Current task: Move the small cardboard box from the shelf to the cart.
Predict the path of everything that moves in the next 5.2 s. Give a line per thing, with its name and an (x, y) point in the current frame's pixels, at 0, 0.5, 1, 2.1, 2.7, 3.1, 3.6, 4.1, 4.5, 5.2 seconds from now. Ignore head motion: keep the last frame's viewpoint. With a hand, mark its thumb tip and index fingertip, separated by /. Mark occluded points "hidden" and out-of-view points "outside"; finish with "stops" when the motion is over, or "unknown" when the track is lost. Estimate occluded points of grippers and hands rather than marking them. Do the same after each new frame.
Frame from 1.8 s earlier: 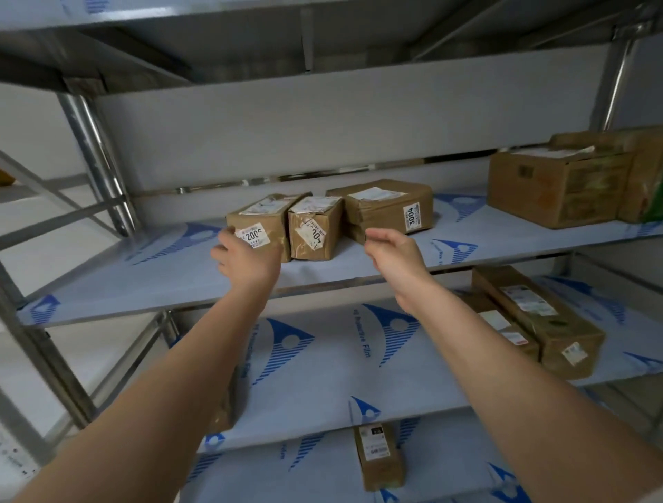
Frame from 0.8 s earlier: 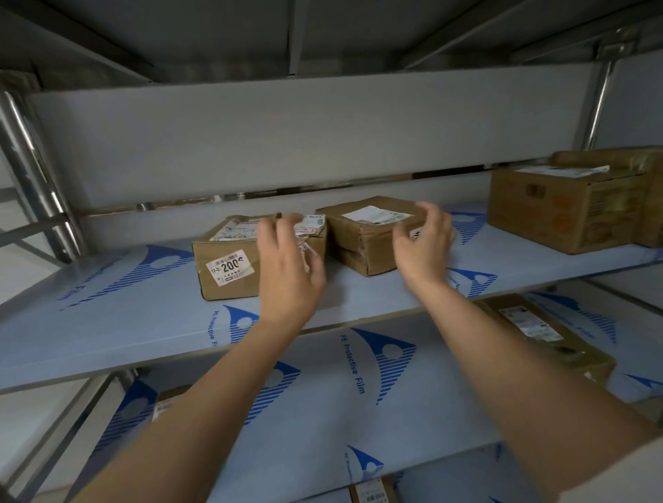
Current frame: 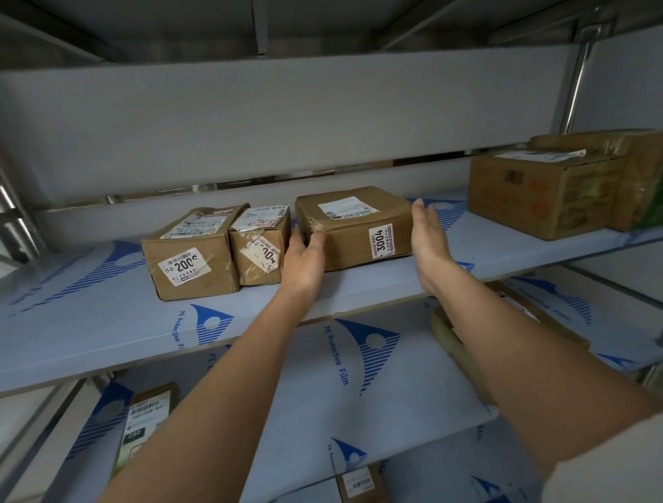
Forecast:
square cardboard box with 3004 sticker: (357, 225) (411, 229) (365, 283) hidden hidden hidden hidden hidden hidden hidden
left hand: (317, 221)/(297, 221) (368, 227)/(348, 226) (297, 311)/(257, 303) unknown
right hand: (416, 193)/(426, 202) (469, 224)/(475, 233) (483, 299)/(462, 274) unknown

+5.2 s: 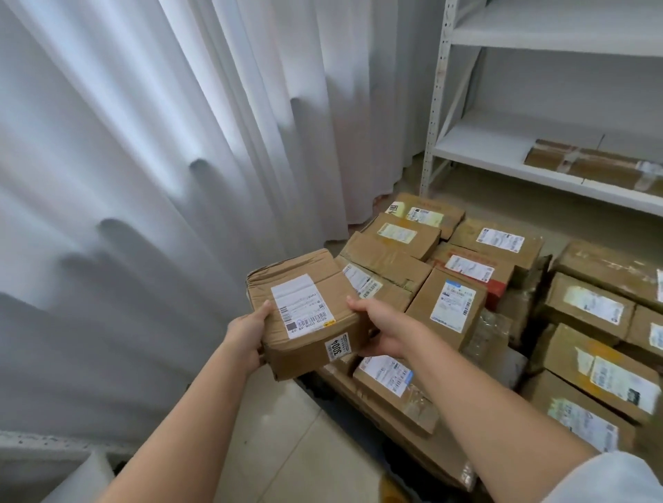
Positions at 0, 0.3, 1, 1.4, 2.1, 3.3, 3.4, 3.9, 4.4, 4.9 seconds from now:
square cardboard box with 3004 sticker: (307, 312) (319, 301) (386, 374) (371, 350) (470, 328) (603, 409) (599, 401) (610, 397) (629, 395) (640, 389)
left hand: (274, 305)/(274, 317) (286, 274)/(261, 295) (351, 349)/(340, 354) (330, 315)/(327, 327) (455, 316)/(423, 302) (589, 406)/(544, 410) (583, 399)/(543, 404) (592, 399)/(545, 389) (620, 409)/(577, 398) (637, 402)/(583, 394)
right hand: (344, 302)/(349, 312) (356, 288)/(359, 297) (413, 346)/(418, 362) (405, 332)/(406, 348) (511, 352)/(498, 358) outside outside/(661, 437) outside/(659, 395) outside/(658, 379) outside

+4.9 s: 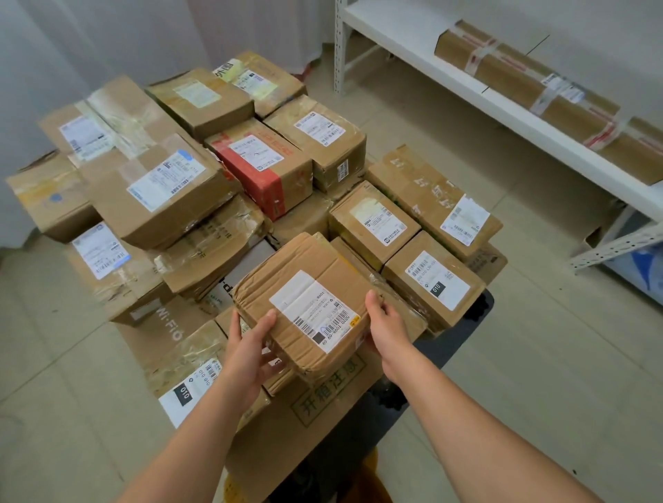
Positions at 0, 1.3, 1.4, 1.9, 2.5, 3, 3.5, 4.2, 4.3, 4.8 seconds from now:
square cardboard box with 3004 sticker: (308, 305) (328, 303) (323, 306) (324, 274) (344, 242) (332, 250) (334, 245) (317, 241) (310, 252) (282, 302)
left hand: (279, 316)/(251, 301) (330, 367)/(293, 341) (324, 382)/(292, 355) (326, 336)/(293, 320) (371, 228)/(350, 238) (363, 235)/(356, 238) (372, 235)/(362, 243) (327, 244)/(299, 260) (294, 244)/(254, 264) (211, 302)/(220, 314)
right hand: (369, 291)/(362, 298) (406, 329)/(395, 330) (399, 335)/(391, 338) (400, 302)/(406, 298) (451, 209)/(448, 205) (444, 228)/(436, 225) (439, 220)/(437, 211) (380, 202)/(383, 192) (369, 206)/(370, 198) (310, 257)/(316, 250)

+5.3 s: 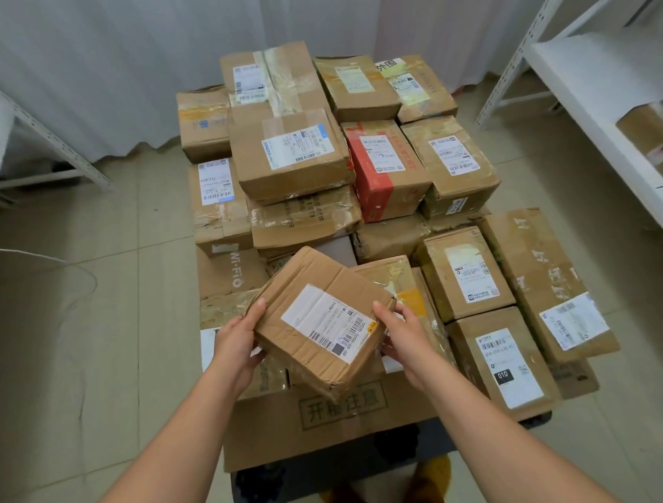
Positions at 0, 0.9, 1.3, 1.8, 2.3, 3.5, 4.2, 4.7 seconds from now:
square cardboard box with 3004 sticker: (323, 319) (382, 307) (394, 307) (407, 331) stops
left hand: (266, 301)/(265, 313) (350, 320)/(333, 294) (363, 324)/(341, 296) (375, 309)/(361, 305) outside unknown
right hand: (372, 302)/(380, 303) (429, 338)/(439, 320) (444, 335)/(452, 317) (517, 316)/(510, 295) outside unknown

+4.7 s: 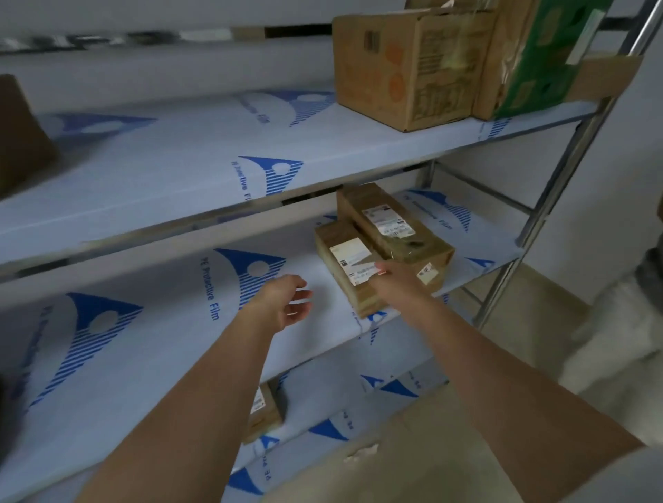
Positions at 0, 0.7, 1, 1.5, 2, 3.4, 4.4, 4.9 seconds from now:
long narrow taped cardboard box: (350, 265) (331, 279) (307, 300) (177, 403) hidden hidden hidden hidden
left hand: (303, 283)/(310, 286) (309, 279)/(310, 296) (290, 296)/(297, 312) (129, 421)/(139, 443) unknown
right hand: (377, 278)/(374, 262) (339, 271)/(340, 277) (319, 292)/(330, 286) (192, 390)/(187, 382) unknown

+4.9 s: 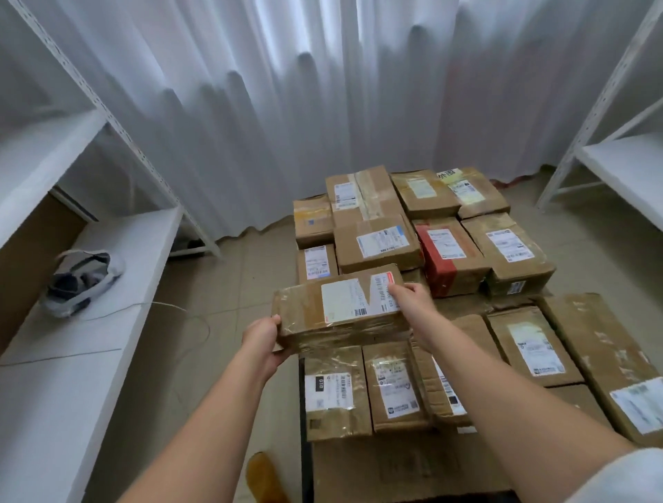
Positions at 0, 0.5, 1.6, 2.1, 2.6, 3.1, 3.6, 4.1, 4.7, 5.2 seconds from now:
long narrow taped cardboard box: (341, 308) (337, 318) (336, 319) (338, 320) (347, 328) (360, 325) (371, 325) (375, 319) (375, 376) hidden
left hand: (282, 322)/(285, 319) (305, 307)/(296, 319) (307, 310)/(298, 322) (308, 313)/(301, 322) (321, 320)/(313, 331) (335, 321)/(327, 337) (343, 325)/(333, 331) (345, 327)/(341, 324) (501, 249)/(503, 253) unknown
right hand: (387, 286)/(396, 287) (368, 306)/(385, 308) (371, 312)/(379, 309) (374, 315)/(385, 310) (382, 318)/(394, 316) (388, 318)/(406, 312) (399, 322)/(418, 308) (394, 313)/(408, 299) outside unknown

